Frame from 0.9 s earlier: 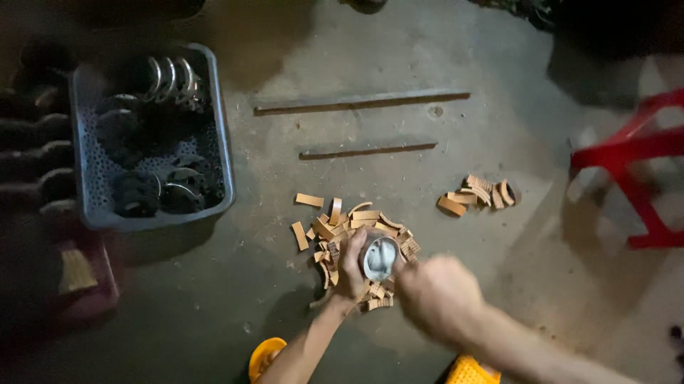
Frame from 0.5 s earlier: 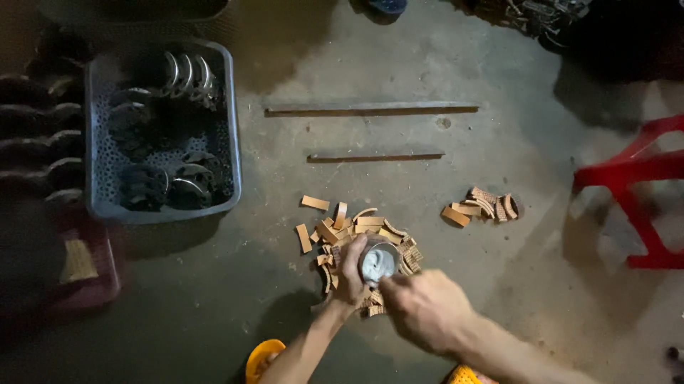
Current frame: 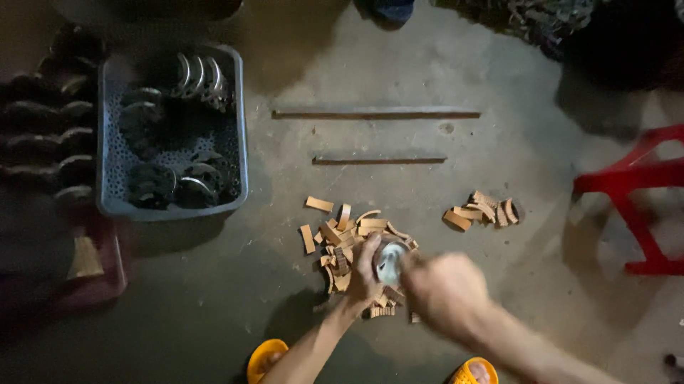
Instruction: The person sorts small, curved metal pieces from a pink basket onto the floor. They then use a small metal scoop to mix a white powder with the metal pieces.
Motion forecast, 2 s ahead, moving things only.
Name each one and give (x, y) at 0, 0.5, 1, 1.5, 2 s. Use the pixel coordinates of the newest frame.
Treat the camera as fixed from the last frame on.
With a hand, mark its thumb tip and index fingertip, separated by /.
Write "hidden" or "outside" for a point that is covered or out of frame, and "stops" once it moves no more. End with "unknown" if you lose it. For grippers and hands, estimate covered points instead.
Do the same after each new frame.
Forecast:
thin metal stirring scoop: (399, 261) (409, 250) (401, 279) (412, 252) (396, 271)
left hand: (390, 246)/(398, 243) (388, 245)/(403, 246) (376, 239)/(403, 241) (381, 239)/(405, 242) (370, 252)/(379, 227)
right hand: (403, 278)/(415, 276) (424, 285)/(428, 269) (412, 285)/(418, 295) (423, 271)/(431, 272) (396, 306)/(400, 250)

